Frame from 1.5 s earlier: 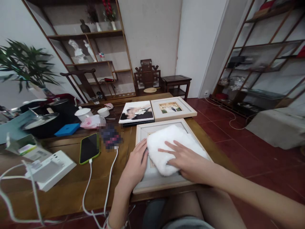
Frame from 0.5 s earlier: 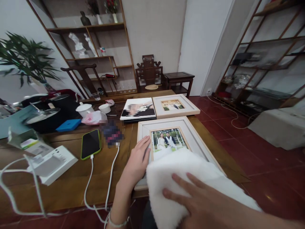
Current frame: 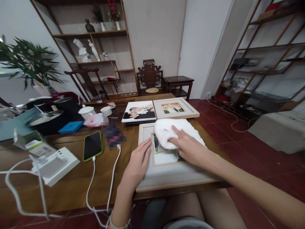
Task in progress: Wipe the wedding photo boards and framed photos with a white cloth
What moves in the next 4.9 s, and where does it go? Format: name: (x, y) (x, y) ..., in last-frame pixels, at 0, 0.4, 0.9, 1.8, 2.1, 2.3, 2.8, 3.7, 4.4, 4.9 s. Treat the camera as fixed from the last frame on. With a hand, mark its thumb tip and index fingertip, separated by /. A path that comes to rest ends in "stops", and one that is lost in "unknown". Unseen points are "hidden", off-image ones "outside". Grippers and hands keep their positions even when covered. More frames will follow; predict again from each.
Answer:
white fluffy cloth: (177, 134) (164, 141) (188, 153) (179, 124) (194, 121) (197, 118) (196, 136) (187, 126) (191, 136) (190, 133)
left hand: (150, 149)/(153, 142) (144, 147)/(140, 134) (157, 156)/(152, 139) (157, 156)/(154, 142) (156, 156)/(152, 146) (156, 155)/(153, 145) (154, 151)/(153, 145) (155, 154)/(151, 141) (155, 153)/(154, 142) (154, 152)/(153, 142)
right hand: (184, 149)/(166, 143) (163, 162)/(150, 155) (216, 160)/(193, 163) (182, 132)/(173, 137) (200, 126)/(190, 129) (202, 127)/(190, 127) (200, 147)/(184, 146) (187, 134)/(175, 134) (199, 148)/(179, 145) (195, 144)/(180, 145)

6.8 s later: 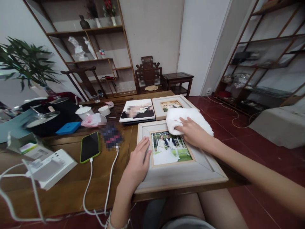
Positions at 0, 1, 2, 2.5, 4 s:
white fluffy cloth: (187, 122) (181, 120) (179, 128) (189, 157) (189, 174)
right hand: (187, 133)/(175, 130) (183, 132)/(169, 129) (185, 141)/(168, 136) (195, 176)/(175, 175) (187, 196)/(174, 195)

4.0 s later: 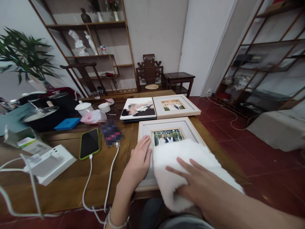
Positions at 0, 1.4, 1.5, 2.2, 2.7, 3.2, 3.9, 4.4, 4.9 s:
white fluffy cloth: (190, 173) (197, 116) (188, 102) (185, 121) (188, 123) (197, 161) (187, 127) (205, 176) (184, 121)
right hand: (187, 195)/(174, 194) (212, 131)/(196, 127) (199, 121)/(188, 119) (192, 128)/(182, 133) (190, 134)/(178, 131) (209, 177)/(190, 179) (192, 139)/(176, 136) (213, 199)/(191, 195) (188, 132)/(172, 128)

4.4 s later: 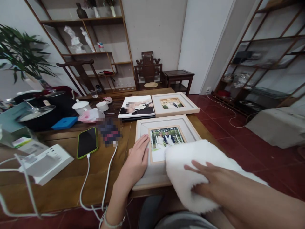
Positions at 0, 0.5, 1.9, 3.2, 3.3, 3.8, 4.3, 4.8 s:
white fluffy cloth: (203, 174) (182, 119) (194, 148) (191, 182) (185, 180) (176, 117) (188, 179) (175, 128)
right hand: (210, 197)/(188, 193) (186, 131)/(170, 127) (200, 167)/(176, 162) (209, 209)/(188, 220) (204, 201)/(179, 210) (179, 128)/(163, 126) (198, 207)/(174, 205) (178, 139)/(162, 134)

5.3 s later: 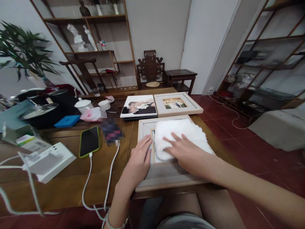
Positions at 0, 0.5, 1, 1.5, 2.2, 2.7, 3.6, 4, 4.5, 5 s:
white fluffy cloth: (181, 139) (184, 158) (163, 125) (185, 164) (162, 113) (176, 119) (206, 155) (194, 119) (213, 177) (162, 126)
left hand: (150, 149)/(154, 139) (150, 149)/(154, 139) (143, 143)/(143, 130) (146, 144)/(146, 132) (155, 152)/(153, 138) (155, 152)/(153, 138) (152, 149)/(154, 138) (153, 149)/(154, 138) (152, 148)/(154, 138) (141, 144)/(144, 134)
right hand: (180, 155)/(166, 151) (186, 184)/(166, 176) (160, 135)/(149, 135) (168, 188)/(163, 187) (170, 123)/(158, 125) (181, 126)/(170, 130) (226, 168)/(199, 165) (198, 130)/(183, 129) (213, 191)/(195, 192) (173, 134)/(157, 134)

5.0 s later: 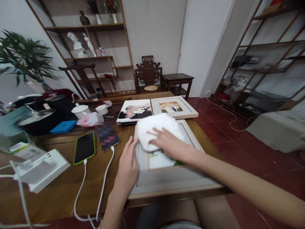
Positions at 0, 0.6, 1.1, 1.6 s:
white fluffy cloth: (158, 131) (208, 152) (206, 157) (205, 157)
left hand: (137, 149)/(140, 139) (136, 147)/(134, 139) (140, 143)/(132, 139) (142, 142)/(134, 138)
right hand: (168, 139)/(154, 139) (211, 168)/(206, 181) (217, 171)/(208, 179) (214, 171)/(196, 161)

